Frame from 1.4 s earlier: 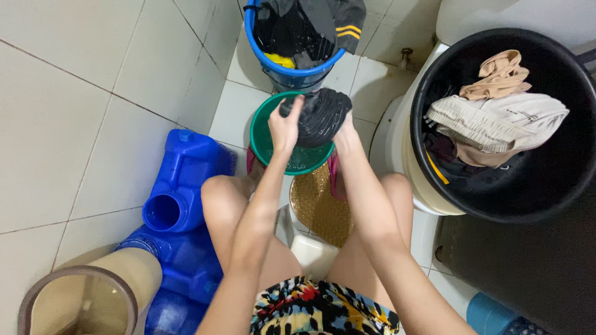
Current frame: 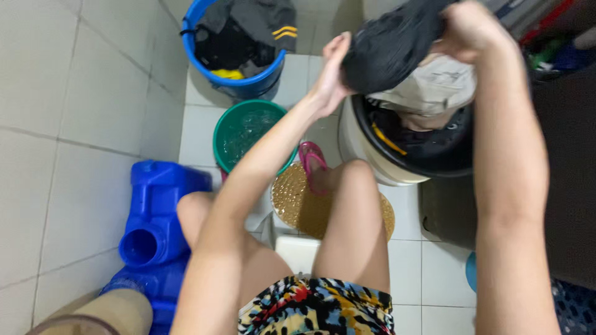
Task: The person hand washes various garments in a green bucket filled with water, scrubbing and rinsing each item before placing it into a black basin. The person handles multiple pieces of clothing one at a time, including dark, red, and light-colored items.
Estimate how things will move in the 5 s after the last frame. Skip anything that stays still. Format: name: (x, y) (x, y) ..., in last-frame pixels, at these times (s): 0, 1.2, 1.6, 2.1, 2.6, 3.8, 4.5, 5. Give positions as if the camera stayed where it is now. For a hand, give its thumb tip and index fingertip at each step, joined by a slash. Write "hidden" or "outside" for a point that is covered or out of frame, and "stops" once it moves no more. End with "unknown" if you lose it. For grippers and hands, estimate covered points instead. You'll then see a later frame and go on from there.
black ribbed garment: (393, 47) (449, 55) stops
black bra with striped band: (223, 48) (232, 30) (257, 114) (262, 152) (258, 129) (270, 109) (457, 88) (448, 140)
left hand: (346, 46)/(347, 40) (228, 58)/(227, 54) (252, 124)/(241, 118) (260, 162)/(255, 159) (251, 122)/(253, 115) (259, 116)/(251, 113) (307, 110)/(314, 108) (289, 93)/(279, 83)
right hand: (430, 3)/(412, 2) (282, 102)/(276, 95) (273, 111)/(266, 115) (269, 155)/(278, 147) (278, 131)/(280, 141) (268, 113)/(268, 111) (473, 119)/(451, 96) (349, 84)/(345, 72)

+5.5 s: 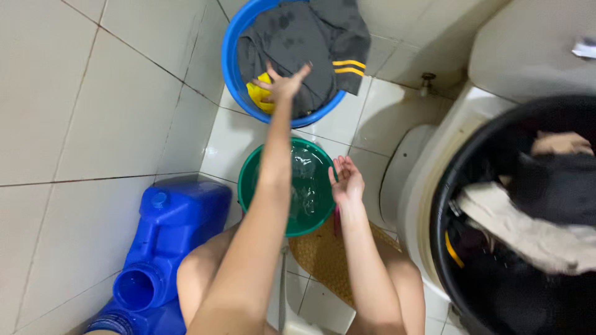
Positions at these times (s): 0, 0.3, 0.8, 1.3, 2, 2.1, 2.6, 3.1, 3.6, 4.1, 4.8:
gray shirt with yellow sleeve stripes: (343, 39) (359, 37) (276, 187) (285, 213) (280, 172) (281, 174) (285, 162) (277, 184) (277, 164) (277, 172) (292, 225)
dark gray garment with yellow straps: (287, 58) (306, 55) (261, 169) (286, 188) (293, 194) (292, 194) (296, 191) (304, 196) (298, 176) (296, 188) (318, 191)
left hand: (309, 66)/(262, 60) (309, 61)/(295, 55) (216, 196)/(226, 178) (270, 192)/(251, 179) (283, 172)/(280, 168) (286, 171)/(283, 165) (282, 173)/(276, 172) (285, 193)/(263, 165) (279, 189)/(282, 170) (287, 211)/(283, 177) (286, 184)/(286, 157)
right hand: (346, 165)/(347, 157) (346, 162)/(346, 157) (347, 144)/(332, 137) (323, 187)/(325, 176) (290, 180)/(303, 167) (290, 185)/(297, 175) (313, 170)/(317, 160) (312, 190)/(315, 152) (296, 198)/(297, 174) (300, 192)/(304, 188) (333, 201)/(344, 171)

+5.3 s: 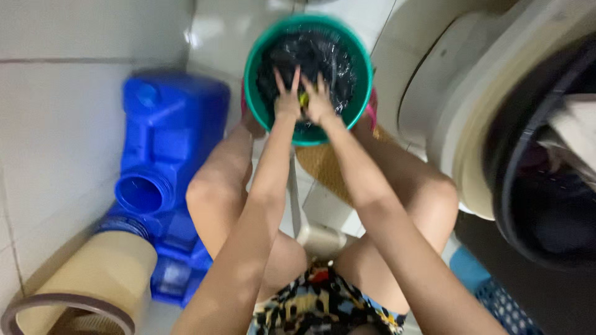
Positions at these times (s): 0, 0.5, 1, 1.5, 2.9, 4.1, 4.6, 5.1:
gray shirt with yellow sleeve stripes: (303, 65) (305, 76) (297, 164) stops
dark gray garment with yellow straps: (309, 84) (310, 96) (338, 73) (334, 95) (322, 95) (351, 125) (336, 110) (342, 109)
left hand: (299, 106)/(296, 64) (295, 94)/(297, 77) (338, 132)/(297, 82) (305, 96)/(314, 77) (335, 114)/(316, 51) (315, 157)/(329, 113) (321, 90)/(346, 68) (377, 135)/(378, 129)
right hand: (304, 110)/(303, 75) (315, 91)/(314, 81) (373, 93)/(361, 81) (377, 128)/(358, 113) (334, 119)/(338, 118) (355, 123)/(379, 114) (374, 119)/(361, 115) (359, 96)/(343, 97)

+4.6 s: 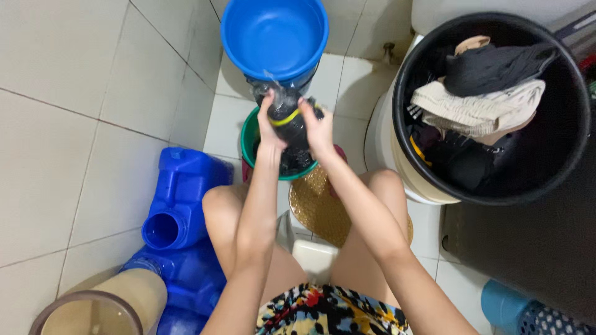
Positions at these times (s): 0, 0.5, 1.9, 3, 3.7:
gray shirt with yellow sleeve stripes: (291, 161) (291, 161) (291, 150) (300, 176) (295, 148)
dark gray garment with yellow straps: (291, 116) (297, 119) (485, 163) stops
left hand: (270, 93)/(284, 83) (308, 110)/(307, 106) (291, 162)/(272, 138) (290, 146)/(294, 132) (283, 147)/(277, 142)
right hand: (304, 102)/(300, 106) (304, 106)/(296, 111) (311, 130)/(310, 126) (299, 135)/(289, 135) (308, 120)/(295, 122)

